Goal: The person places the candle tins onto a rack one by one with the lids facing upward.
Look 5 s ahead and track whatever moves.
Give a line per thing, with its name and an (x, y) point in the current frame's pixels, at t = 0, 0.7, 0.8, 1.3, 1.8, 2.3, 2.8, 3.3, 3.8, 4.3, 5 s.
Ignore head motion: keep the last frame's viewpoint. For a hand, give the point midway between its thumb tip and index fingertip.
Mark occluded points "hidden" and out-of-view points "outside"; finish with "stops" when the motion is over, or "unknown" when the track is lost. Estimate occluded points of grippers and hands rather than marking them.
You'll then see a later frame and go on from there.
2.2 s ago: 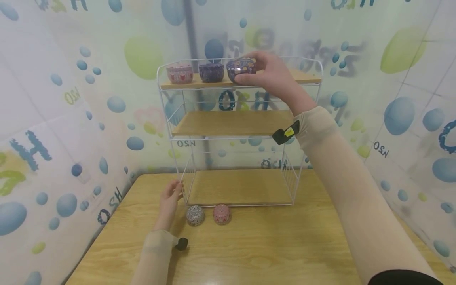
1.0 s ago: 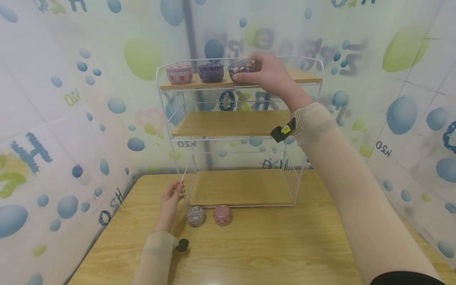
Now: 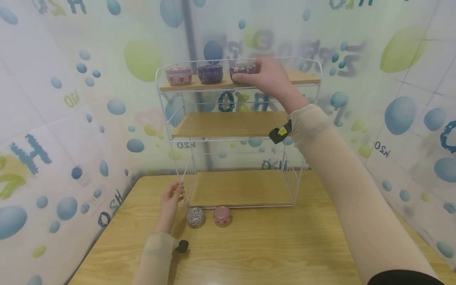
right hand: (240, 77) (237, 77) (238, 77) (241, 82) (243, 81) (244, 80) (245, 74) (250, 78) (256, 102) (254, 134) (242, 165)

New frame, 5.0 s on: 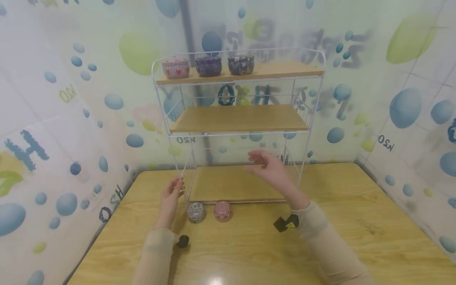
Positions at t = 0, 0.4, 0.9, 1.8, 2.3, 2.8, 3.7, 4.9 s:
right hand: (242, 161) (235, 176) (227, 192) (218, 206) (216, 208) (216, 211) (215, 214) (215, 208)

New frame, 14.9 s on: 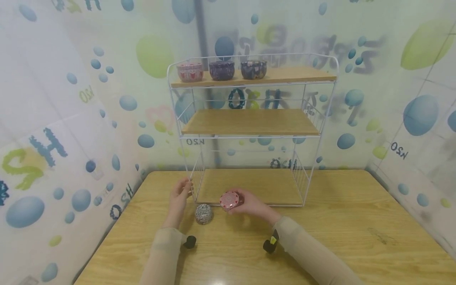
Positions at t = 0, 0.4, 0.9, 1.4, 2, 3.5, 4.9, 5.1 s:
pink heart-patterned candle tin: (229, 201) (230, 200) (233, 199) (235, 199) (238, 197) (250, 192) (255, 178) (256, 175)
right hand: (224, 202) (225, 202) (228, 200) (230, 200) (232, 198) (244, 194) (249, 180) (250, 178)

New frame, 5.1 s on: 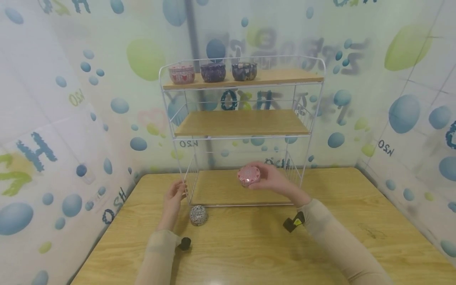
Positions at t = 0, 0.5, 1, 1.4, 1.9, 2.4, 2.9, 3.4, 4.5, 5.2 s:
pink heart-patterned candle tin: (249, 175) (250, 168) (253, 160) (257, 153) (262, 143) (267, 128) (271, 115) (277, 96) (281, 67) (278, 66)
right hand: (243, 178) (243, 171) (246, 162) (250, 154) (256, 144) (261, 129) (265, 116) (269, 97) (275, 67) (270, 66)

